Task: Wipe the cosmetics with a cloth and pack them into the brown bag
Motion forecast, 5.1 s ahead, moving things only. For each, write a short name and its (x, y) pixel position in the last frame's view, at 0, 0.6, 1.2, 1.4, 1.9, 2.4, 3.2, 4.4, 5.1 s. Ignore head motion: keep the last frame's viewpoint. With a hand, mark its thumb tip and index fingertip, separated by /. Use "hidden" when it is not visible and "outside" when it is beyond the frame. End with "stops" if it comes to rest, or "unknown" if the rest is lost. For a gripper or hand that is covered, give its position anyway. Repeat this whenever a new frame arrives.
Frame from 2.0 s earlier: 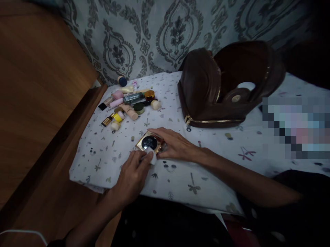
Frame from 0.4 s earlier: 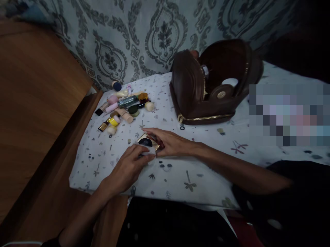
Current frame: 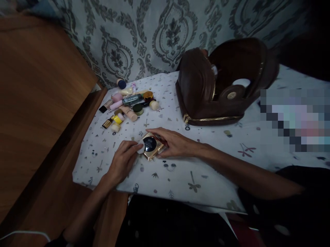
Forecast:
gold and black square cosmetic case: (151, 145) (152, 146) (149, 148) (148, 147) (147, 143) (152, 148) (150, 139) (157, 130) (159, 130)
white wiping cloth: (141, 148) (147, 140) (136, 148) (136, 150) (138, 150) (143, 140) (142, 131) (148, 137) (142, 137)
left hand: (136, 151)/(144, 145) (145, 144)/(151, 137) (135, 148)/(137, 140) (136, 150)/(137, 143) (134, 154)/(140, 145) (139, 144)/(147, 136) (137, 138)/(146, 130) (143, 144)/(150, 135) (138, 138)/(143, 129)
right hand: (157, 155)/(145, 131) (157, 156)/(145, 130) (152, 159)/(138, 135) (150, 160)/(142, 140) (146, 159)/(140, 139) (149, 160)/(141, 131) (151, 149)/(142, 123) (159, 135)/(153, 127) (163, 124)/(165, 124)

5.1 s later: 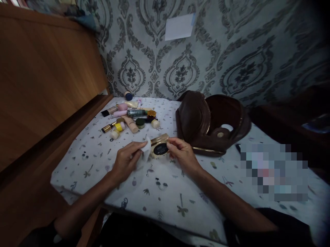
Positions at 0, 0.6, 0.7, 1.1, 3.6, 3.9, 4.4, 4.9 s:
gold and black square cosmetic case: (160, 147) (164, 144) (163, 142) (163, 147) (212, 113) (210, 115) hidden hidden
white wiping cloth: (146, 150) (149, 151) (148, 152) (149, 154) (157, 162) stops
left hand: (142, 150)/(149, 143) (146, 148)/(152, 140) (146, 148)/(151, 139) (147, 147)/(150, 137) (155, 155)/(160, 149) (155, 157)/(162, 150) (154, 156)/(160, 150) (157, 155)/(164, 152)
right hand: (166, 143)/(165, 143) (168, 143)/(167, 142) (168, 144)/(167, 144) (163, 150)/(162, 150) (219, 114)/(213, 107) (218, 118)/(212, 111) (207, 118)/(209, 115) (213, 105)/(211, 107)

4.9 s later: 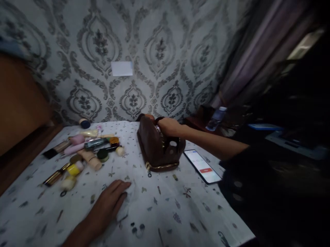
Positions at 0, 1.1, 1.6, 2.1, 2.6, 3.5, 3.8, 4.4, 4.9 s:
white wiping cloth: (126, 201) (118, 184) (117, 184) (116, 184) (115, 184) (109, 184) (111, 185) (130, 181) (112, 189)
glass foundation bottle with black cap: (56, 150) (56, 150) (46, 150) (36, 151) (93, 145) (125, 176) (127, 177) (130, 177) (127, 178)
left hand: (126, 192)/(132, 184) (114, 181)/(115, 179) unknown
right hand: (161, 128)/(160, 128) (84, 160)/(84, 161) (46, 161)/(41, 155) (41, 155)/(35, 156) (89, 146)/(93, 138) (131, 180)/(131, 170) (131, 183)/(129, 173) stops

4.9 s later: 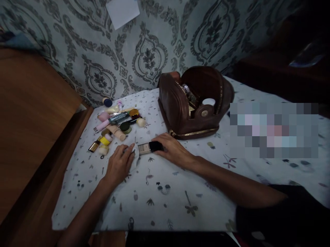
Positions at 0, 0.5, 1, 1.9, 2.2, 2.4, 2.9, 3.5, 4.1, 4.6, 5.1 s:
white wiping cloth: (135, 156) (134, 155) (138, 159) (148, 147) (140, 147) (139, 140) (139, 141) (146, 150) (153, 164) (146, 153) (151, 150)
left hand: (134, 153)/(135, 144) (136, 157)/(136, 144) (144, 160)/(140, 157) (145, 134)/(145, 137) (138, 140)/(139, 135) (138, 141)/(142, 135) (140, 143)/(142, 136) (138, 152)/(149, 145) (144, 167)/(159, 161) (139, 154)/(148, 146) (144, 150)/(155, 145)
right hand: (155, 151)/(150, 143) (154, 152)/(149, 145) (151, 144)/(150, 137) (148, 157)/(143, 142) (148, 152)/(146, 139) (150, 148)/(151, 140) (150, 145)/(147, 136) (154, 138)/(154, 132) (154, 138)/(155, 133) (155, 138)/(154, 133) (156, 137)/(153, 126)

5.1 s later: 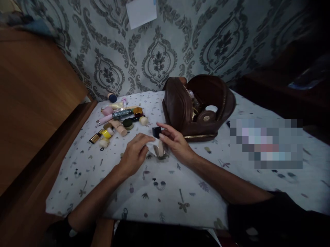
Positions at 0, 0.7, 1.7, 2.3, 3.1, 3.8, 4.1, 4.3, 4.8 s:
white wiping cloth: (153, 146) (146, 139) (157, 148) (150, 140) (149, 154) (144, 169) (136, 162) (144, 150) (127, 150)
glass foundation bottle with black cap: (159, 143) (157, 145) (162, 145) (162, 147) (161, 149) (157, 146) (154, 148) (150, 153) (143, 155)
left hand: (146, 145)/(157, 141) (140, 139)/(149, 134) (149, 149)/(161, 145) (145, 144)/(154, 137) (147, 154)/(154, 150) (152, 166)/(148, 163) (140, 157)/(140, 152) (134, 154)/(145, 146) (122, 147)/(133, 143)
right hand: (159, 135)/(156, 124) (156, 138)/(154, 127) (162, 133)/(158, 128) (160, 135)/(160, 132) (160, 135)/(156, 133) (155, 137)/(159, 135) (148, 149)/(150, 136) (143, 161)/(140, 143) (147, 166)/(140, 151)

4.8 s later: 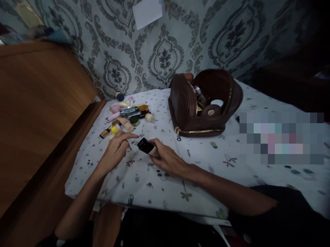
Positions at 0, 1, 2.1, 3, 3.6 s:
white wiping cloth: (134, 142) (125, 157) (136, 159) (141, 151) (149, 155)
glass foundation bottle with black cap: (148, 148) (142, 153) (146, 149) (153, 148) (164, 162)
left hand: (129, 139)/(139, 136) (136, 145)/(132, 152) (145, 148)/(143, 154) (153, 154)/(156, 148) (157, 164)/(163, 158)
right hand: (152, 158)/(145, 144) (150, 162)/(142, 147) (150, 159)/(144, 144) (152, 158)/(149, 137) (169, 170)/(154, 160)

